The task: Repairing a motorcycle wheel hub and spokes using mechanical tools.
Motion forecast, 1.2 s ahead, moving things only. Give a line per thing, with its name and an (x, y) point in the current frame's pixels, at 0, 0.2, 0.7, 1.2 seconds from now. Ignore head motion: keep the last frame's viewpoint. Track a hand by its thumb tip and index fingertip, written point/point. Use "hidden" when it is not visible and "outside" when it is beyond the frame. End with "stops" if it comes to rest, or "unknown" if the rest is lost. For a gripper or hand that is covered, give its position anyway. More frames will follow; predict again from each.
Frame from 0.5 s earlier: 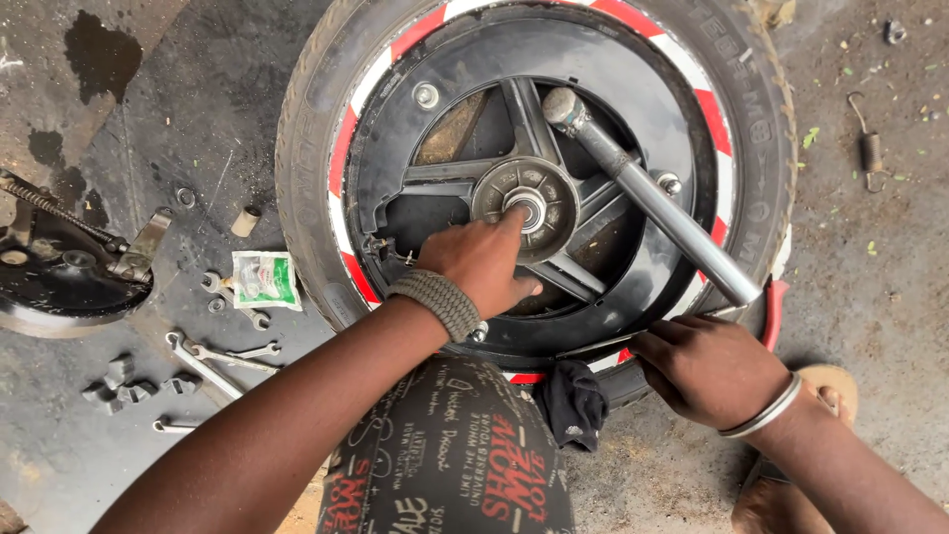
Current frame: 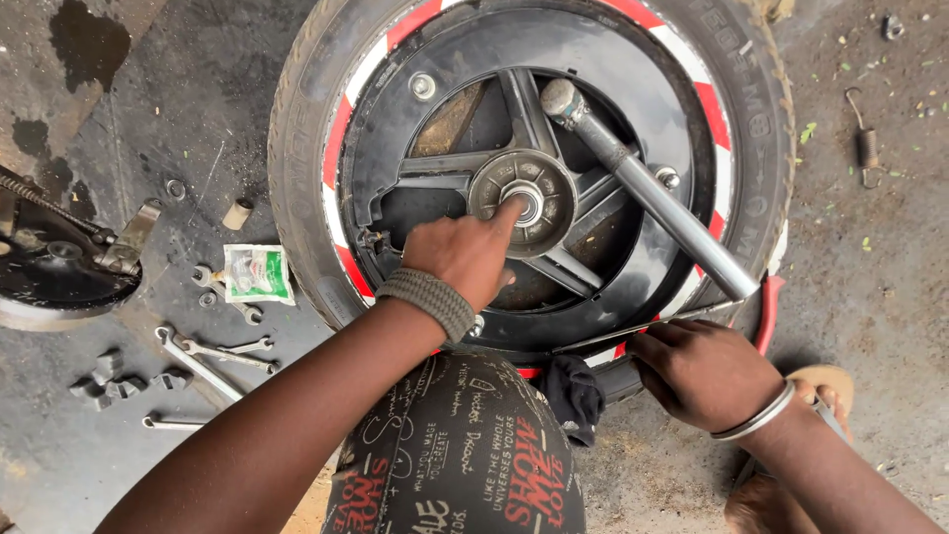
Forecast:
thin metal rod tool (screwdriver): (635, 329) (630, 327) (634, 328) (654, 355)
left hand: (514, 280)/(511, 207) (515, 285)/(505, 211) (467, 222)/(459, 185) (432, 126)/(400, 72)
right hand: (647, 371)/(635, 344) (661, 353)/(651, 325) (666, 345)/(657, 312) (675, 362)/(678, 329)

